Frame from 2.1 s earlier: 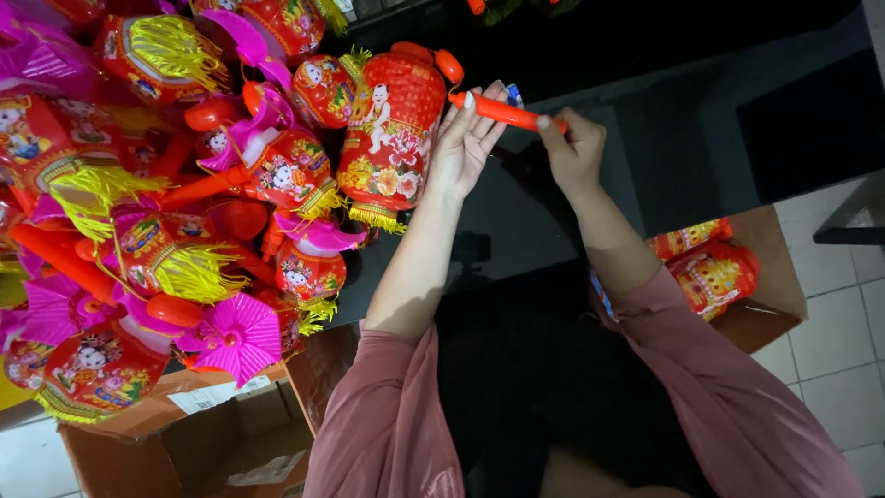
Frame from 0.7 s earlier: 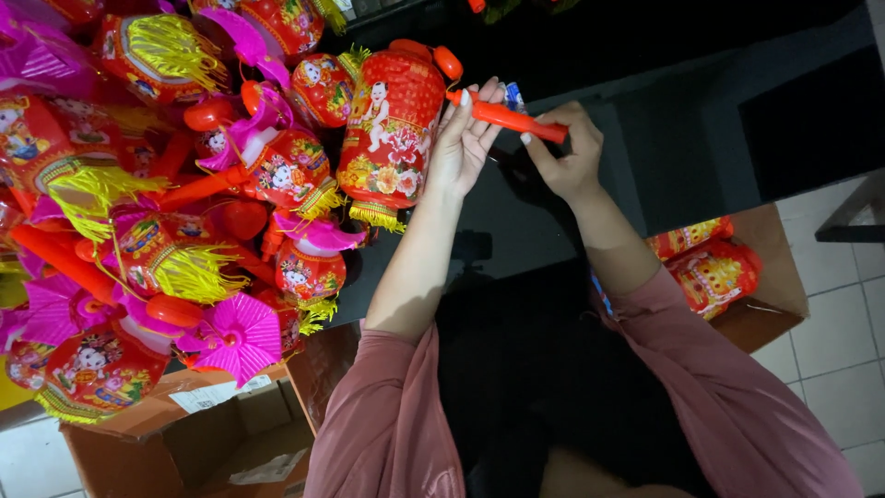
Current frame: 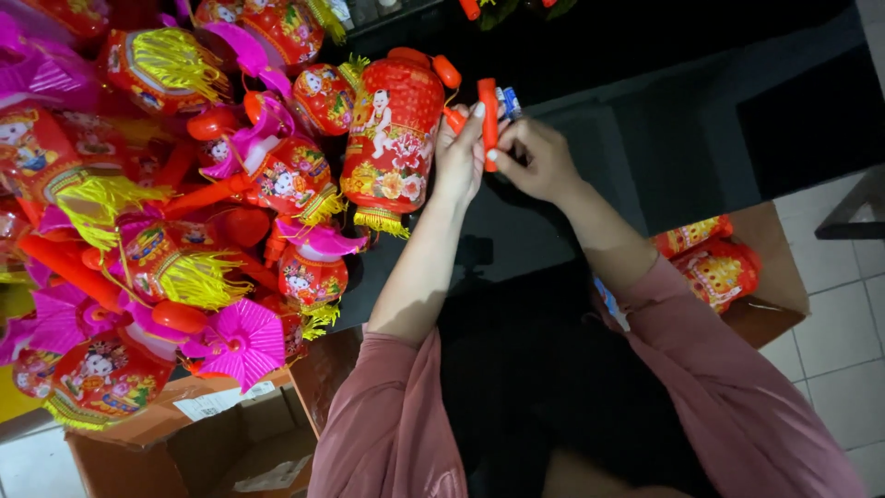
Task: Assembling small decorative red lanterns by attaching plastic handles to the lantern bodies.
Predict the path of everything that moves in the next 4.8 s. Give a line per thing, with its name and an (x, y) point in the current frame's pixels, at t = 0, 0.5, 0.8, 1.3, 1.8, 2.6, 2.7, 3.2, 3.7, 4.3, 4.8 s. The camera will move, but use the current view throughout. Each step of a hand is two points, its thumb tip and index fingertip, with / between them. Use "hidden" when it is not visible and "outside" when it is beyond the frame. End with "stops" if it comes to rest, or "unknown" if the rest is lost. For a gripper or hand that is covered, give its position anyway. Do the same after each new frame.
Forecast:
red plastic handle tube: (488, 122) (478, 126) (477, 123) (475, 123) (479, 125) (498, 132) (496, 130) (498, 135) (500, 138) (498, 140) (491, 134)
small red handle cap on wire: (455, 120) (447, 113) (450, 109) (450, 109) (454, 109) (473, 119) (470, 117) (474, 121) (476, 121) (476, 120) (466, 119)
blue and white battery: (503, 102) (499, 97) (493, 97) (504, 90) (522, 83) (501, 87) (510, 75) (524, 70) (522, 73) (519, 79) hidden
blue and white battery: (512, 101) hidden hidden hidden (534, 103) (523, 112) (526, 108) (535, 96) stops
left hand: (479, 107)/(469, 110) (466, 107)/(467, 106) (470, 99)/(483, 100) (468, 101)/(483, 92) (474, 101)/(483, 104) (504, 118)/(491, 123) (500, 117)/(489, 122) (507, 125)/(489, 125) (508, 127)/(490, 124) (510, 127)/(491, 126) (501, 116)/(483, 123)
right hand: (488, 151)/(502, 149) (473, 107)/(502, 73) (478, 103)/(499, 90) (491, 88)/(504, 85) (516, 57)/(509, 58) (512, 65)/(511, 63) (513, 65)/(515, 62) (543, 50)/(531, 52) (538, 52)/(529, 55) (535, 52)/(528, 58) (505, 78)/(505, 89)

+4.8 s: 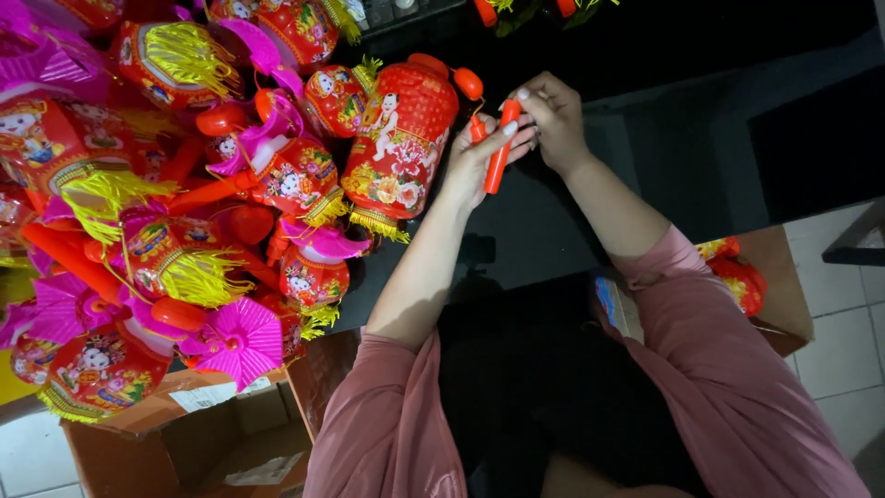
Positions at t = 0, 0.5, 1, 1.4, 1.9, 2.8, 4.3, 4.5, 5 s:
red plastic handle tube: (502, 147) (504, 146) (502, 145) (504, 146) (505, 148) (503, 148) (518, 140) (511, 146) (518, 138)
small red handle cap on wire: (477, 130) (481, 129) (479, 128) (480, 128) (482, 131) (481, 131) (479, 116) (478, 117) (482, 109)
blue and white battery: (544, 106) (540, 102) (538, 102) (536, 103) (550, 91) (516, 99) (492, 120) (486, 129) hidden
left hand: (513, 129)/(494, 134) (513, 131)/(497, 135) (512, 127)/(494, 135) (511, 128)/(498, 136) (517, 132)/(498, 134) (516, 132)/(493, 134) (469, 107)/(475, 89) (470, 107)/(477, 95) (489, 110)/(484, 100)
right hand: (518, 91)/(518, 102) (537, 90)/(526, 92) (514, 84)/(523, 97) (529, 87)/(525, 89) (521, 93)/(527, 95) (523, 94)/(517, 94) (504, 147)/(511, 126) (501, 157)/(507, 137) (505, 145)/(510, 124)

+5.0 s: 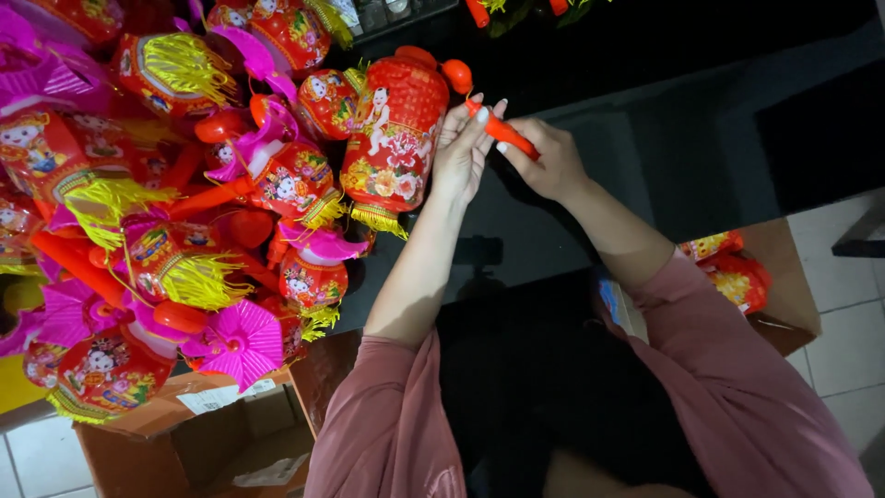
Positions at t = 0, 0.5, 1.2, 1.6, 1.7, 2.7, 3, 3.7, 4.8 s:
left hand: (483, 110)/(478, 101) (496, 113)/(484, 93) (492, 114)/(481, 98) (494, 113)/(483, 93) (494, 114)/(485, 93) (497, 118)/(490, 95) (498, 119)/(492, 97) (491, 123)/(491, 107) (497, 120)/(503, 100)
right hand: (499, 144)/(504, 124) (507, 139)/(517, 120) (501, 144)/(509, 127) (504, 141)/(507, 127) (514, 134)/(504, 132) (518, 126)/(509, 131) (497, 158)/(513, 127) (500, 143)/(508, 136) (525, 128)/(512, 154)

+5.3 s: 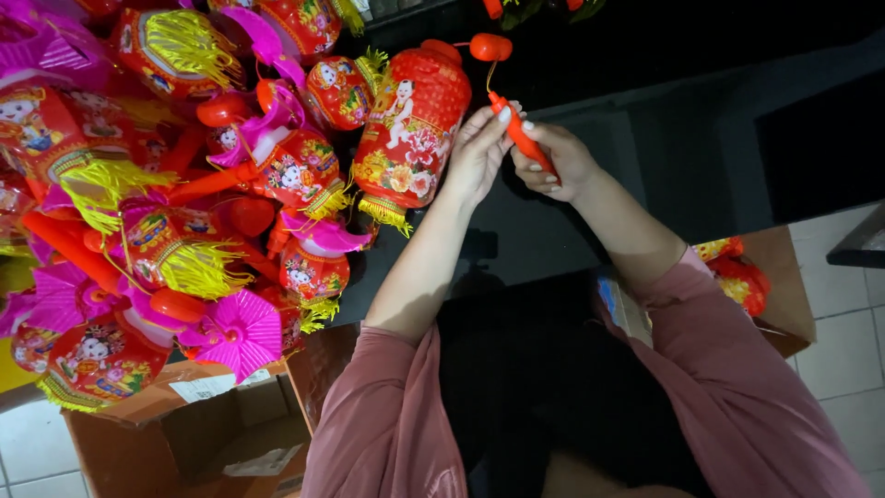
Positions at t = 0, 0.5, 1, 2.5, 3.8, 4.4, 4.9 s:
red cylindrical lantern with yellow tassel: (411, 129) (411, 129) (406, 126) (443, 123) (492, 213) (498, 268) (478, 222)
red plastic handle tube: (530, 145) (531, 143) (526, 153) (548, 138) (568, 199) (582, 250) (552, 192)
small red handle cap on wire: (499, 105) (505, 109) (492, 113) (526, 88) hidden hidden hidden
left hand: (505, 114)/(509, 108) (508, 118)/(522, 100) (509, 114)/(519, 107) (474, 142)/(386, 77) (497, 239)/(448, 163) (461, 290)/(465, 311) (453, 216)/(453, 163)
right hand: (527, 126)/(525, 147) (535, 113)/(543, 159) (521, 124)/(513, 159) (541, 107)/(516, 114) (544, 204)/(549, 174) (602, 307)/(577, 291) (525, 218)/(531, 201)

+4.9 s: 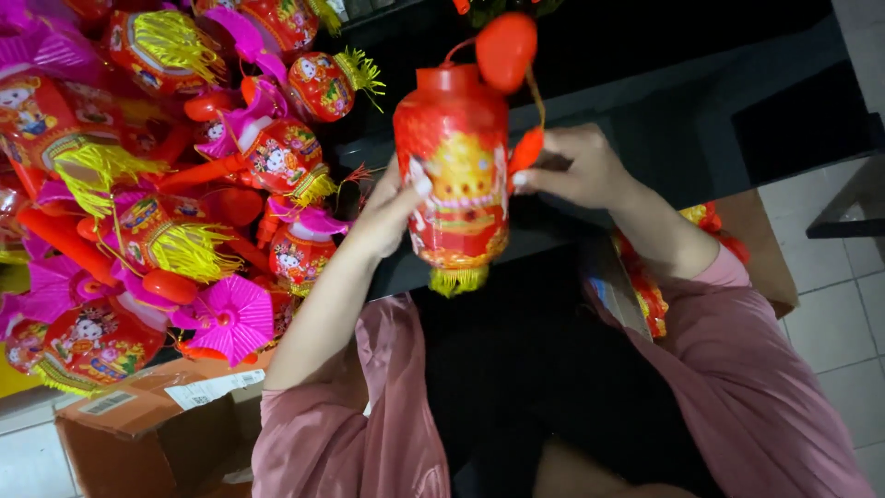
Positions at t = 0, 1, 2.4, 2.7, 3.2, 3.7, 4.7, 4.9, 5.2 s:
red cylindrical lantern with yellow tassel: (454, 173) (456, 168) (459, 158) (449, 157) (416, 160) (420, 151) (382, 143) stops
red plastic handle tube: (526, 155) (533, 170) (527, 149) (522, 144) (485, 156) (495, 158) (506, 147) stops
small red handle cap on wire: hidden (514, 116) (530, 88) (529, 82) (463, 117) (479, 115) (463, 116) stops
left hand: (433, 178)/(432, 133) (407, 146)/(455, 151) (406, 145)/(434, 144) (440, 173)/(429, 138) (412, 161)/(387, 142) (450, 184)/(450, 168) (474, 117)/(476, 102) (478, 118)/(479, 104) (470, 119)/(472, 106)
right hand: (502, 182)/(507, 165) (534, 124)/(508, 148) (541, 105)/(512, 121) (541, 103)/(500, 104) (485, 138)/(465, 144) (496, 136)/(473, 145) (525, 152)/(519, 144) (533, 151)/(540, 149) (537, 142)/(534, 166)

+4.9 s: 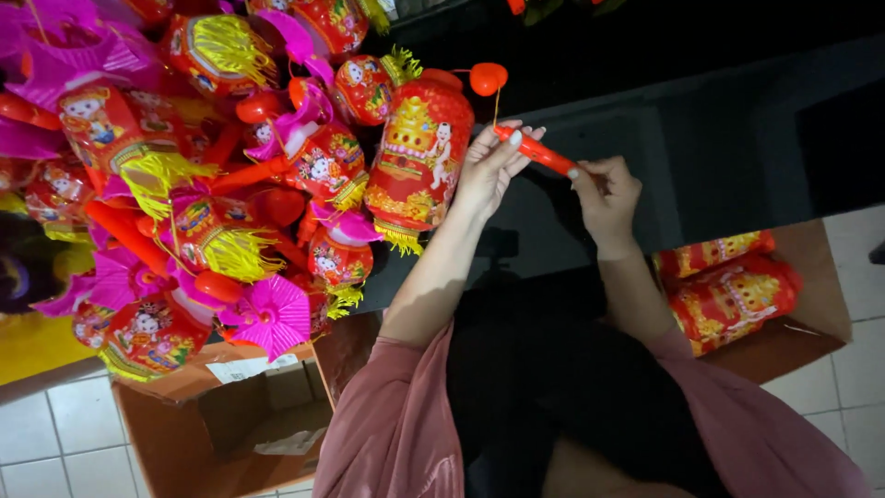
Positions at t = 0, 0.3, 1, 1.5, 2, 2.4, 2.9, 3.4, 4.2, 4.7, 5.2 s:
red plastic handle tube: (552, 159) (550, 158) (556, 153) (551, 153) (556, 155) (556, 158) (556, 167) (492, 204) (577, 136) (522, 152) (539, 92)
blue and white battery: hidden hidden hidden hidden hidden hidden hidden (498, 157) (500, 165) (512, 131) (523, 98)
blue and white battery: hidden hidden hidden hidden hidden hidden hidden hidden (510, 167) (520, 133) (530, 101)
left hand: (519, 134)/(521, 118) (511, 135)/(513, 120) (514, 132)/(513, 116) (513, 132)/(512, 116) (512, 131)/(513, 118) (510, 131)/(511, 116) (510, 128)/(513, 115) (490, 121)/(506, 116) (496, 124)/(508, 130) (492, 115)/(511, 112) (483, 125)/(504, 105)
right hand: (574, 168)/(582, 167) (579, 160)/(573, 184) (577, 156)/(574, 173) (579, 158)/(574, 171) (569, 165)/(571, 167) (555, 167)/(572, 155) (550, 175)/(571, 169) (485, 215)/(482, 202) (576, 110)/(571, 113) (500, 167)/(518, 143) (524, 105)/(531, 102)

